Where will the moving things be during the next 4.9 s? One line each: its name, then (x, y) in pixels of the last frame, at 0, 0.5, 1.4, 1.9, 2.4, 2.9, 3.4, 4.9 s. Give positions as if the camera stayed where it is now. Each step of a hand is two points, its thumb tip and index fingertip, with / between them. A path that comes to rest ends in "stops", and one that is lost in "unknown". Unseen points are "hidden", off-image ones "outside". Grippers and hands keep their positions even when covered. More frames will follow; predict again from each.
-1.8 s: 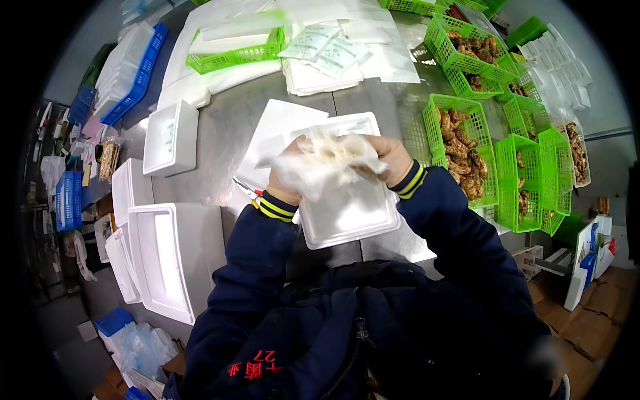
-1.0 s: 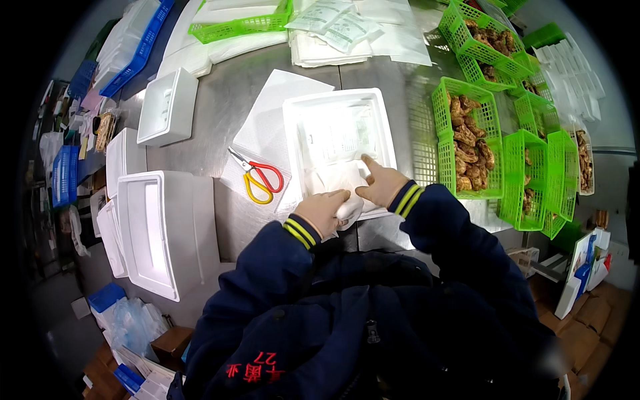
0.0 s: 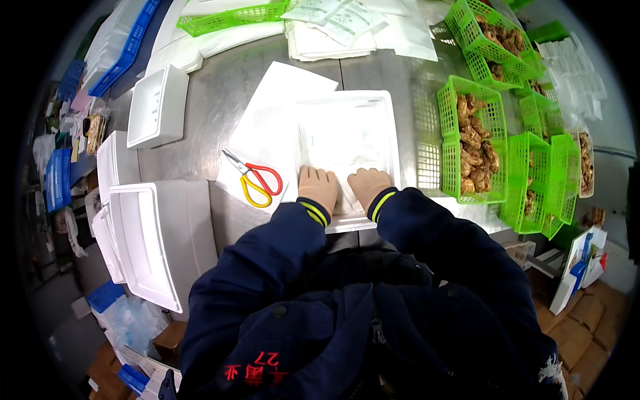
left hand: (330, 191)/(328, 175) (330, 184)/(329, 180) (297, 185)/(304, 164) (253, 67)/(244, 41) (244, 11)/(241, 10) (171, 24)/(166, 21) (186, 34)/(182, 37) (307, 109)/(255, 53)
right hand: (363, 194)/(358, 184) (358, 185)/(356, 179) (403, 162)/(378, 142) (370, 22)/(363, 15) (327, 63)/(322, 60) (337, 69)/(331, 64) (343, 75)/(336, 70) (403, 43)/(401, 34)

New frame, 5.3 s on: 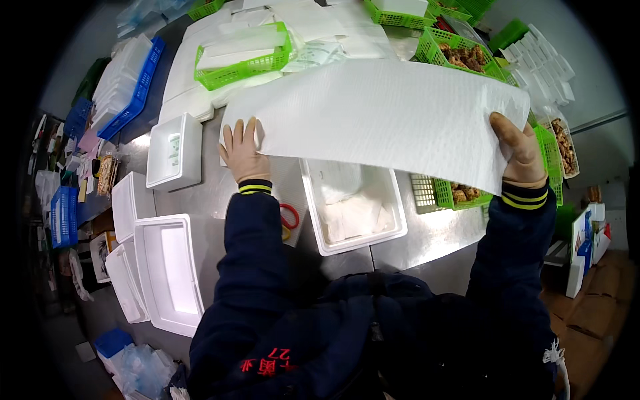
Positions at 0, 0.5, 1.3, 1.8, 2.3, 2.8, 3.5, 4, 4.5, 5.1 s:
long white liner sheet: (370, 115) (348, 190) (344, 186) (340, 179) (351, 194) stops
green-printed ice pack: (310, 55) (310, 55) (310, 55) (310, 55) (323, 53) (302, 42) (374, 55) stops
green-printed ice pack: (335, 56) (335, 56) (335, 56) (335, 56) (349, 70) (349, 58) (397, 67) stops
long white paper towel: hidden hidden hidden hidden hidden hidden (317, 53) (328, 68) (328, 50) (339, 98)
left hand: (257, 148)/(252, 125) (311, 259)/(298, 224) (341, 216)/(339, 191) (349, 200)/(345, 177) (323, 84)/(309, 59) (294, 60)/(289, 50) (355, 68)/(350, 64) (332, 94)/(325, 77) (319, 90)/(300, 64) (311, 101)/(308, 96)
right hand: (488, 123)/(472, 102) (465, 177)/(475, 158) (363, 222)/(353, 188) (354, 193)/(348, 170) (342, 88)/(345, 94) (352, 64)/(354, 75) (393, 50)/(396, 45) (352, 33)/(347, 27) (369, 93)/(369, 90) (367, 96)/(374, 92)

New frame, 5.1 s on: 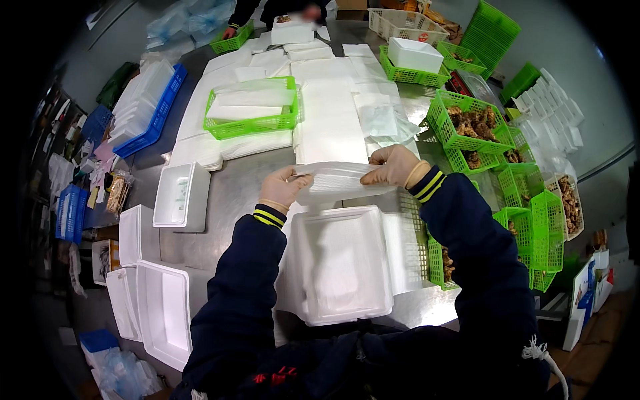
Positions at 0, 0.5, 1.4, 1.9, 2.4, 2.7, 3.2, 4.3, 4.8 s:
long white paper towel: (335, 178) (323, 127) (313, 140) (330, 158) (332, 172) (334, 244) (335, 230) (332, 240) (332, 240)
left hand: (309, 176)/(307, 169) (259, 146)/(228, 110) (267, 116)/(270, 121) (280, 145)/(288, 144) (299, 229)/(303, 218) (318, 307)/(318, 307) (335, 322)/(336, 310) (325, 321)/(332, 306) (331, 321)/(336, 305)
right hand: (362, 180)/(371, 173) (364, 113)/(361, 104) (356, 117)/(352, 112) (374, 154)/(370, 137) (380, 213)/(372, 207) (376, 300)/(375, 299) (335, 276)/(332, 267) (450, 299)/(456, 288) (461, 287)/(451, 278)

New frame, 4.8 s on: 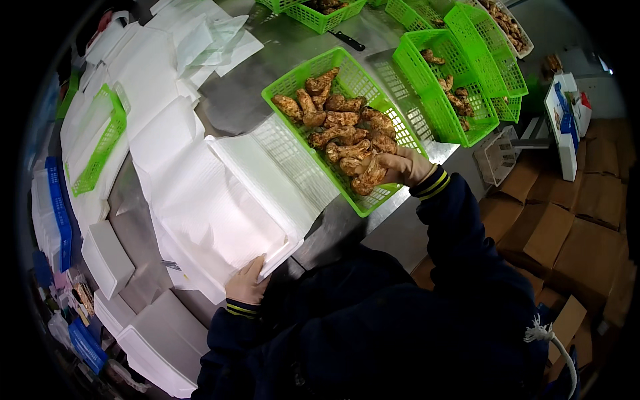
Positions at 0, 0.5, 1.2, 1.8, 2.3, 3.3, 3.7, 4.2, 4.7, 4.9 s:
long white paper towel: (205, 200) (205, 200) (215, 194) (217, 193) (205, 191) (201, 200) (205, 196) (213, 194) (217, 184) (210, 186)
brown matsutake mushroom: (369, 177) (237, 261) (249, 261) stops
brown matsutake mushroom: hidden hidden hidden hidden (384, 147) (374, 122) (240, 240) (254, 238) stops
left hand: (268, 274)/(261, 256) (214, 270)/(202, 259) (245, 267)/(241, 259) (229, 250)/(229, 245) (232, 258)/(234, 258) (248, 245)/(245, 226) (255, 262)/(245, 249) (254, 259)/(251, 252) (230, 237)/(228, 238) (232, 243)/(233, 242)
right hand: (385, 160)/(367, 154) (265, 254)/(260, 242) (270, 238)/(260, 238) (273, 225)/(267, 220) (263, 229)/(264, 224) (378, 146)/(368, 122) (251, 237)/(231, 213) (276, 224)/(267, 222) (259, 197)/(261, 197) (259, 205)/(260, 203)

